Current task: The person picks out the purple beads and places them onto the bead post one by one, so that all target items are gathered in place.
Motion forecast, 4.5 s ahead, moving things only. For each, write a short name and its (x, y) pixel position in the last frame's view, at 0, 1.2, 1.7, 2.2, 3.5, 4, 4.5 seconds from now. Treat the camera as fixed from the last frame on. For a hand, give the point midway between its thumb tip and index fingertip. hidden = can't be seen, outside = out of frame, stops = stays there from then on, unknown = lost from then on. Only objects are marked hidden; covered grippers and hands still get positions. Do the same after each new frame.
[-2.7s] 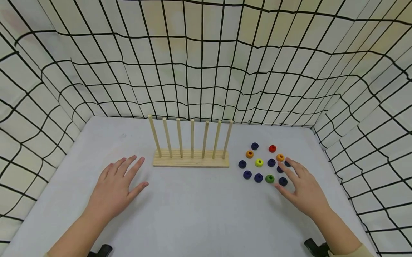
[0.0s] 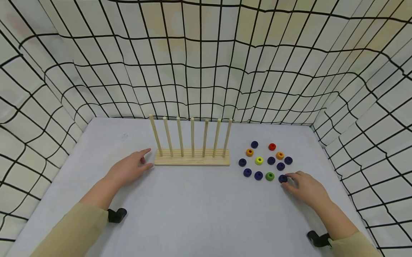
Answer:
purple bead: (283, 178) (283, 178) (284, 175) (282, 172) (266, 160) (258, 155) (255, 151)
right hand: (274, 181) (274, 180) (276, 177) (275, 173) (257, 161) (250, 156) (247, 151)

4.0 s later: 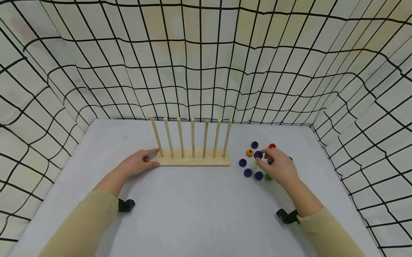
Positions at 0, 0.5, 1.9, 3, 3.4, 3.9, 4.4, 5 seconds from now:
purple bead: (258, 155) (255, 151) (246, 134) (238, 122) (235, 119) (233, 119) (231, 120) (230, 122)
right hand: (250, 157) (247, 152) (238, 136) (230, 124) (227, 120) (224, 120) (222, 121) (222, 123)

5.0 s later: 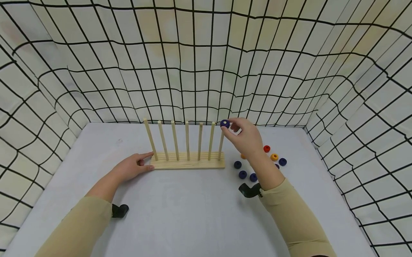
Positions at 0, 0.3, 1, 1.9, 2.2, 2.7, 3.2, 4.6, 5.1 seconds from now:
purple bead: (225, 124) (225, 124) (219, 158) stops
right hand: (216, 126) (216, 125) (219, 123) (229, 130) (232, 134) (237, 140) (244, 148) (247, 173) (245, 177)

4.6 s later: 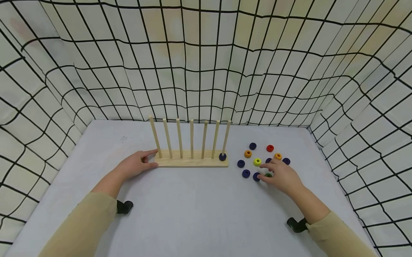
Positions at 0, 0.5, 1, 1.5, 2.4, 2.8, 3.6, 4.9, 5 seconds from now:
purple bead: (256, 177) (256, 177) (257, 176) (257, 175) (256, 168) (253, 164) (250, 158) (248, 148) (248, 147)
right hand: (251, 172) (248, 177) (248, 178) (248, 176) (248, 169) (245, 165) (242, 159) (238, 148) (238, 147)

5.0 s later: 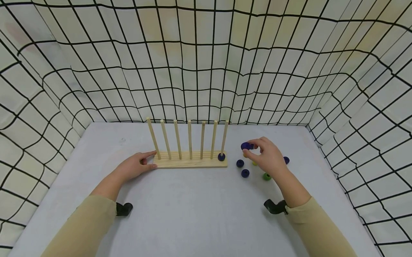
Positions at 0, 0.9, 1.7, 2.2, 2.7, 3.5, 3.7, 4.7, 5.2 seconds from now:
purple bead: (245, 146) (244, 136) (243, 128) (238, 124) (233, 120) (230, 119) (229, 119) (227, 122) (227, 122)
right hand: (236, 147) (235, 137) (234, 129) (230, 125) (224, 120) (221, 120) (220, 120) (218, 123) (218, 122)

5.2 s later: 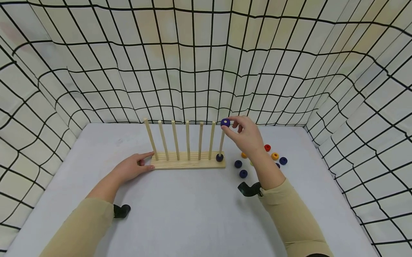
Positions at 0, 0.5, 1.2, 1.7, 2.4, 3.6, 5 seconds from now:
purple bead: (225, 123) (220, 154) stops
right hand: (216, 123) (217, 123) (222, 129) (225, 134) (229, 143) (236, 161) (235, 176)

